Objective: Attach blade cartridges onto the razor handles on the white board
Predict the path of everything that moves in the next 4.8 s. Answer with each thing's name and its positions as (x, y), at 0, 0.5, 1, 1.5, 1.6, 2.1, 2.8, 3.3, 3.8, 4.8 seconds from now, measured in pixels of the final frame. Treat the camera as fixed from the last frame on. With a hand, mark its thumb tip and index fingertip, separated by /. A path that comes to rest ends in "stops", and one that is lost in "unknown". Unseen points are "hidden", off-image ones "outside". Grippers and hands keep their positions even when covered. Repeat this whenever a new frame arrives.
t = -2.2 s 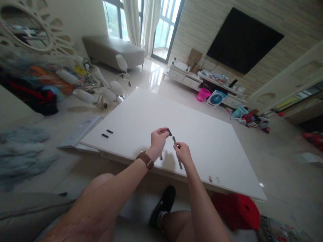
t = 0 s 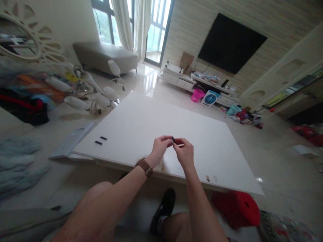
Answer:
dark blade cartridge: (173, 140) (175, 144) (179, 150) (191, 158) stops
left hand: (173, 141)/(173, 138) (176, 144)/(174, 143) (180, 150)/(178, 150) (192, 179)/(194, 180) (193, 188)/(194, 189) (187, 201)/(186, 201) (174, 189)/(171, 189) (157, 226)/(140, 221) (52, 179)/(51, 180) outside/(92, 233)
right hand: (174, 142)/(173, 141) (175, 146)/(174, 145) (179, 152)/(179, 151) (191, 158)/(191, 158) (190, 158)/(191, 159) (193, 161)/(188, 157) (182, 150)/(184, 148) (196, 223)/(192, 212) (159, 232)/(166, 206) (146, 219)/(148, 219)

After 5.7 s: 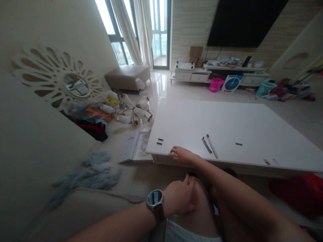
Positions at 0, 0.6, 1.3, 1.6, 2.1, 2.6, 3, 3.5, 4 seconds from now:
dark blade cartridge: (160, 139) (166, 148) (174, 148) stops
dark blade cartridge: (159, 143) (167, 147) (176, 152) stops
left hand: (195, 210)/(195, 180) (191, 200)/(190, 179) (185, 196)/(185, 177) stops
right hand: (174, 158)/(170, 154) (170, 151)/(167, 150) (179, 153)/(177, 152) (179, 153)/(178, 152) stops

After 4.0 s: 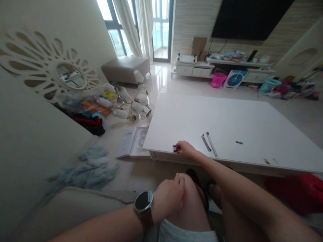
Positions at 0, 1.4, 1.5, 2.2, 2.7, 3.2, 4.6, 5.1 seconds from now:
dark metal razor handle: (206, 143) (206, 143) (206, 143) (206, 143) (206, 143) hidden (184, 135) (170, 142)
dark blade cartridge: (175, 146) (162, 140) (162, 140) (171, 141) (185, 151) (172, 146) (173, 146) (175, 149)
dark blade cartridge: (175, 151) (159, 144) (162, 142) stops
left hand: (182, 198)/(183, 176) (183, 193)/(183, 177) (184, 194)/(183, 177) (188, 192)/(188, 186) (186, 148)/(185, 150) (176, 145)/(176, 141) (175, 147)/(176, 140) (177, 148)/(177, 137)
right hand: (178, 153)/(177, 151) (166, 144)/(165, 145) (166, 145)/(165, 146) (173, 143)/(174, 143) (189, 150)/(187, 152) (177, 145)/(175, 147) (184, 139)/(184, 137) (175, 149)/(174, 143)

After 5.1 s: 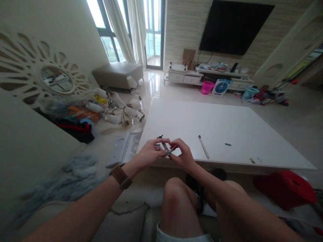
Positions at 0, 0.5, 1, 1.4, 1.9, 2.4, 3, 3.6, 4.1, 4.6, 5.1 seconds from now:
dark metal razor handle: (165, 146) (163, 149) (162, 150) (163, 154) (162, 156) (164, 151) (162, 159) stops
dark blade cartridge: (170, 153) (166, 153) (167, 152) (177, 139) (178, 142) (174, 145) (171, 144) stops
left hand: (171, 151)/(170, 141) (171, 151)/(169, 142) (165, 147)/(167, 144) (168, 148)/(169, 146) (170, 151)/(163, 147) (169, 155)/(165, 152) stops
right hand: (169, 153)/(168, 147) (168, 157)/(164, 153) (171, 154)/(167, 154) (178, 141)/(175, 138) (179, 140)/(179, 140) (175, 143)/(176, 143) (174, 146)/(175, 146) (172, 150)/(173, 147) (172, 150)/(172, 143) stops

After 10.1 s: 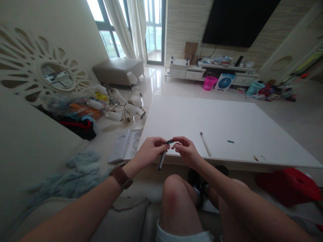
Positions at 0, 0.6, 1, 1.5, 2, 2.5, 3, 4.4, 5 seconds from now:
dark metal razor handle: (163, 158) (157, 156) (158, 151) (159, 145) (159, 144) (160, 144) (159, 144) hidden hidden
dark blade cartridge: (170, 142) (166, 139) (165, 138) (161, 136) (162, 137) (162, 138) (161, 137) (165, 141) (166, 141)
left hand: (172, 146)/(170, 147) (169, 142)/(169, 145) (167, 141)/(169, 146) (164, 136)/(168, 147) (164, 137)/(162, 148) (164, 137)/(167, 146) (164, 136)/(166, 144) (167, 141)/(168, 149) (168, 143)/(165, 150)
right hand: (174, 146)/(174, 140) (172, 147)/(172, 144) (171, 147)/(172, 146) (171, 148)/(173, 147) (171, 149)/(173, 148) (171, 148)/(173, 148) stops

